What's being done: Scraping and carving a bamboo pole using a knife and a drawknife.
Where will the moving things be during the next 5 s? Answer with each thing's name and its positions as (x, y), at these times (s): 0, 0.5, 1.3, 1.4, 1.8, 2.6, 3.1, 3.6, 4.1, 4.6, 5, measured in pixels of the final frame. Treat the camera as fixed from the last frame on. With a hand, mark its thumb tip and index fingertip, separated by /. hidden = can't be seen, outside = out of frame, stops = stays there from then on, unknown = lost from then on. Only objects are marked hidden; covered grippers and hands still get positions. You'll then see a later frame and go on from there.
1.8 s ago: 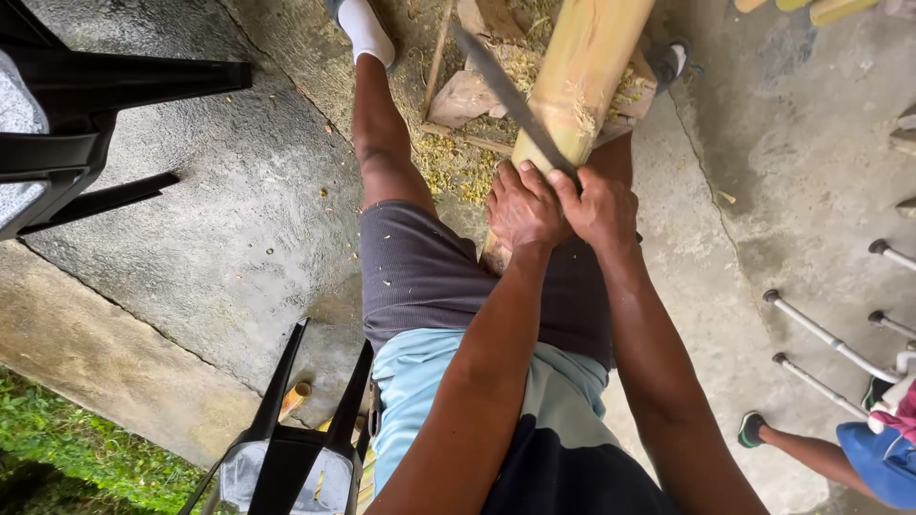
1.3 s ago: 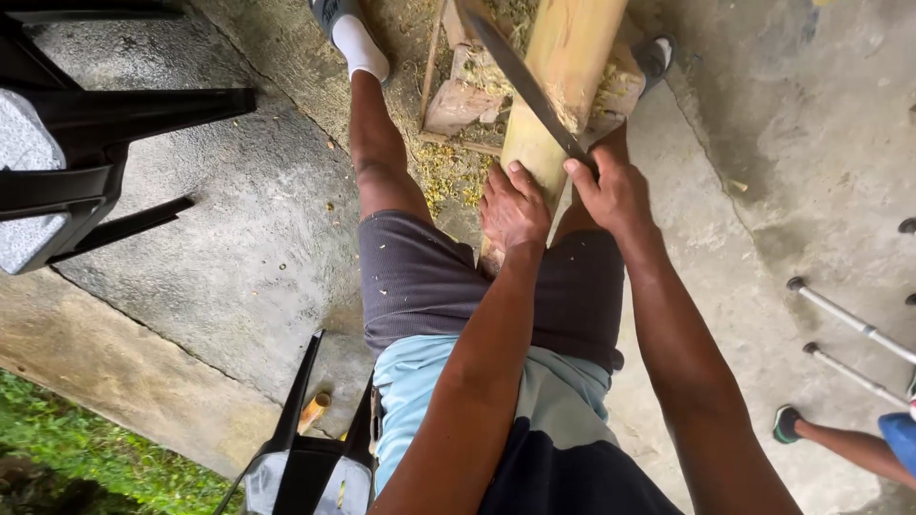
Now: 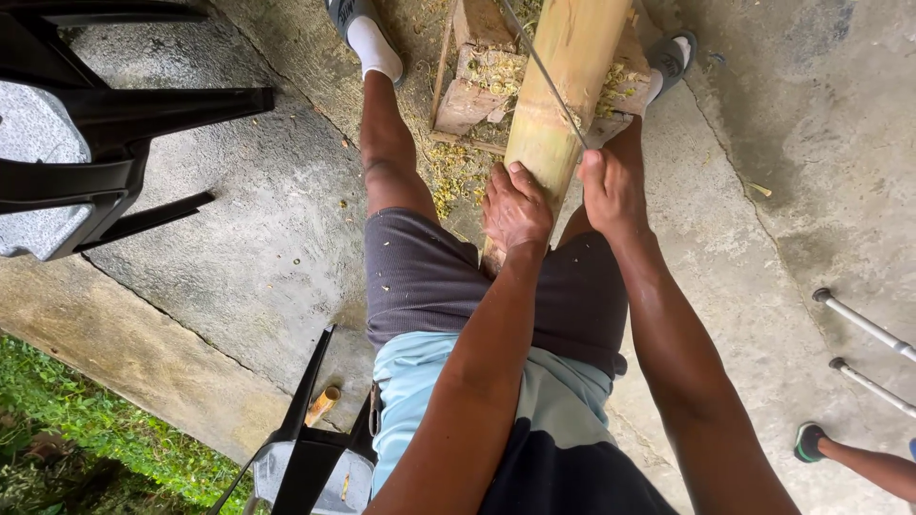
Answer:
long dark-bladed machete knife: (563, 106) (564, 100) (550, 112) (532, 140) (554, 112) (559, 130) (586, 56) (581, 91) (585, 99) (584, 85) (577, 106)
thick pale bamboo pole: (572, 54) (573, 51) (574, 51) (576, 45) (583, 52) (586, 15) stops
left hand: (515, 165)/(495, 162) (515, 166)/(495, 163) (515, 164)/(499, 161) (515, 166)/(498, 164) (519, 166)/(497, 165) (528, 140)/(506, 109) (546, 59)/(497, 52) (552, 73)/(499, 69) (564, 73)/(516, 55) (589, 72)/(546, 34) (577, 86)/(536, 57)
right hand: (588, 145)/(581, 166) (592, 144)/(582, 180) (563, 170)/(578, 180) (561, 169)/(580, 178) (566, 167)/(580, 172) (585, 169)/(601, 168) (608, 82)/(641, 100) (598, 104)/(627, 130) (598, 113)/(619, 142) (593, 123)/(602, 148) (595, 127)/(604, 147)

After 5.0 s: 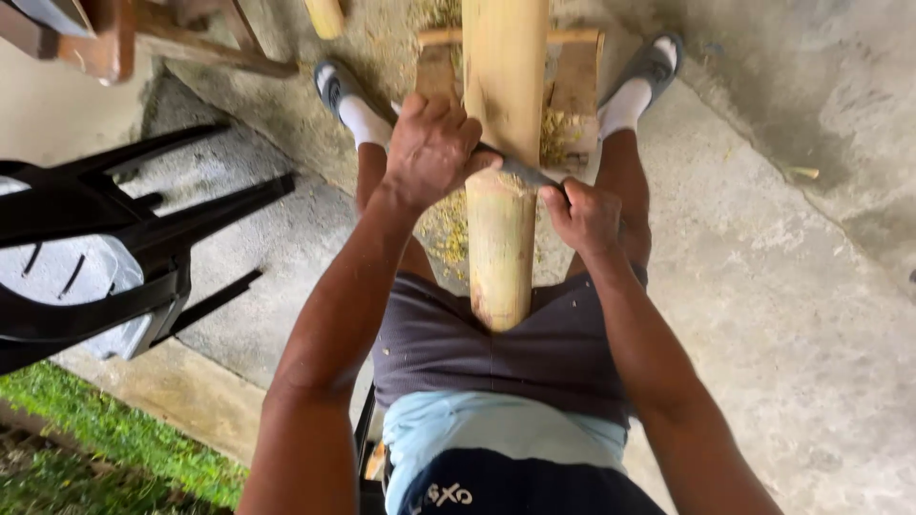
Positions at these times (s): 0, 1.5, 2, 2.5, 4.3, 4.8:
long dark-bladed machete knife: (518, 170) outside (527, 156) (534, 37) (552, 54) (529, 123)
right hand: (545, 181)/(565, 193) (567, 38)/(620, 43) (557, 151)/(603, 158) (546, 46)/(601, 42) (572, 72)/(623, 80) (550, 129)/(600, 139)

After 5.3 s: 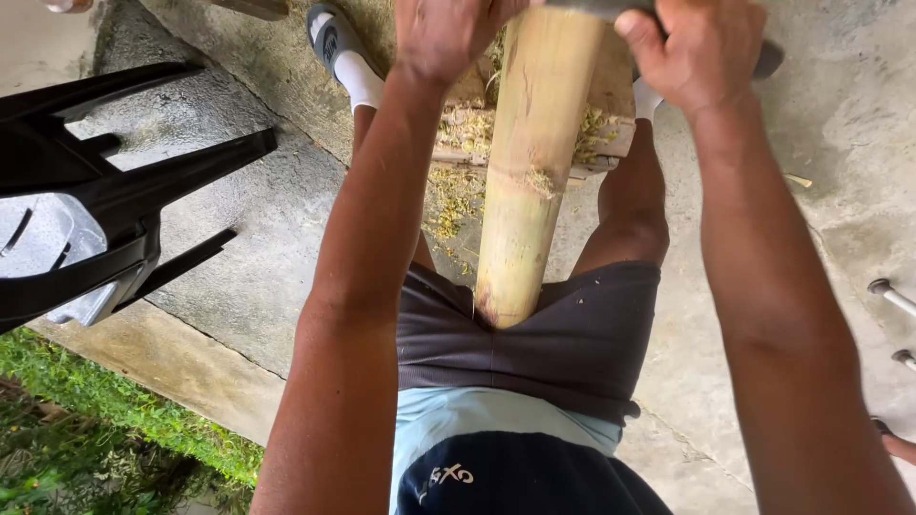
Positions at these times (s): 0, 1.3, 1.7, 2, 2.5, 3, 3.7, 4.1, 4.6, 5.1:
long dark-bladed machete knife: (604, 4) (569, 132) (576, 77) (554, 159) (556, 162) (605, 7) (567, 92) (564, 97) (569, 77) (557, 159)
right hand: (629, 30)/(666, 42) (587, 142)/(626, 163) (599, 112)/(623, 135) (579, 181)/(601, 198) (583, 176)/(611, 193) (642, 39)/(672, 36) (569, 101)/(619, 87) (569, 103)/(607, 79) (564, 87)/(614, 69) (592, 177)/(613, 165)

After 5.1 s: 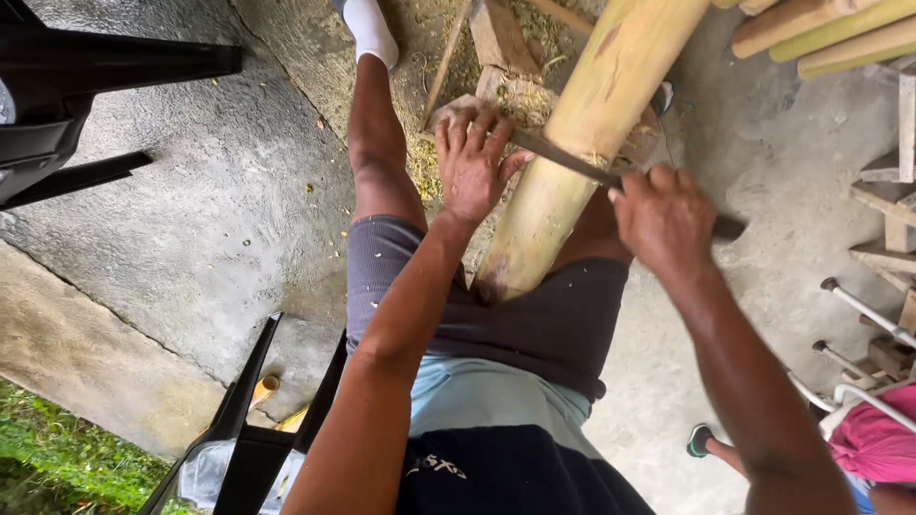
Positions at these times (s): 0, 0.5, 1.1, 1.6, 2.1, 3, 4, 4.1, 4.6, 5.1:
long dark-bladed machete knife: (590, 170) (571, 202) (551, 207) (558, 189) (561, 183) (567, 180) (561, 196) (545, 205) (561, 189) (560, 188)
thick pale bamboo pole: (624, 60) (610, 99) (607, 112) (607, 107) (597, 112) (596, 121) (595, 124) (595, 119) (596, 129) (593, 136)
left hand: (534, 158)/(505, 121) (566, 257)/(509, 213) (575, 261)/(515, 212) (567, 256)/(512, 208) (566, 256)/(507, 207) (563, 258)/(507, 208) (537, 232)/(504, 204) stops
right hand: (614, 196)/(634, 190) (581, 235)/(601, 246) (561, 235)/(577, 238) (572, 225)/(588, 227) (575, 229)/(588, 232) (575, 230)/(584, 234) (569, 239)/(571, 245) (563, 243)/(574, 247) (570, 242)/(575, 247) (570, 231)/(575, 239)

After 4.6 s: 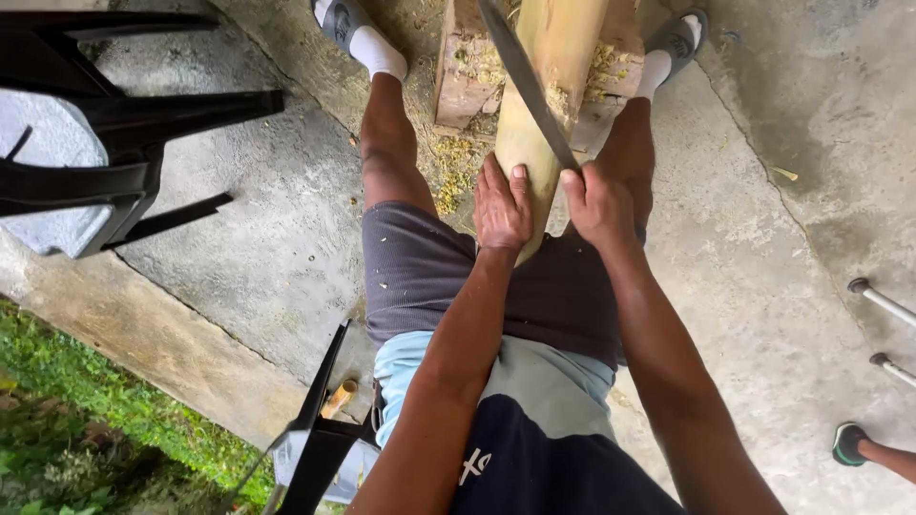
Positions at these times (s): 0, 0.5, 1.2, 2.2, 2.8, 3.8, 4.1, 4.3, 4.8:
long dark-bladed machete knife: (545, 120) (544, 119) (517, 155) (532, 154) (531, 152) (533, 130) (536, 119) (534, 133) (539, 126)
thick pale bamboo pole: (558, 40) (555, 48) (555, 35) (589, 30) stops
left hand: (519, 168)/(490, 151) (518, 171)/(489, 154) (516, 166)/(483, 147) (487, 69)/(479, 103) (474, 66)/(476, 101) (472, 39)/(475, 80) (487, 21)/(479, 66) (490, 64)/(480, 49) (503, 30)/(496, 74)
right hand: (565, 173)/(577, 181) (562, 161)/(575, 172) (547, 184)/(564, 187) (549, 193)/(579, 186) (583, 182)/(596, 190) (591, 166)/(603, 169) (590, 165)/(599, 167) (583, 182)/(592, 180) (587, 172)/(597, 175)

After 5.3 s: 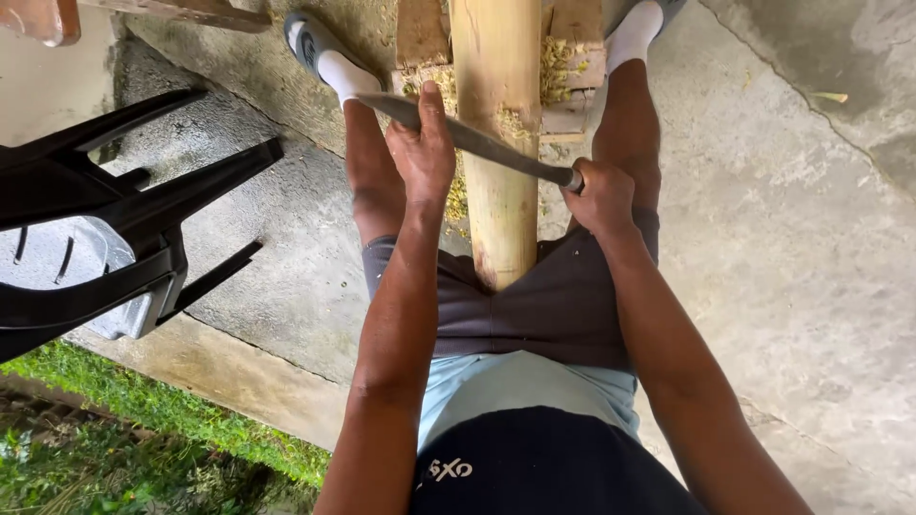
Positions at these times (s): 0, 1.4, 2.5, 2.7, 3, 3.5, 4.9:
long dark-bladed machete knife: (495, 150) (495, 150) (494, 152) (495, 143) (496, 165) (503, 143) (509, 214)
left hand: (427, 87)/(442, 121) (421, 94)/(439, 113) (426, 95)/(439, 129) (430, 85)/(442, 117) (432, 112)/(446, 141) (442, 82)/(452, 122) (428, 175)/(444, 194)
right hand: (562, 176)/(572, 177) (577, 175)/(586, 170) (564, 170)/(577, 178) (564, 163)/(577, 168) (561, 181)/(572, 184) (567, 167)/(579, 172) (594, 203)/(606, 208)

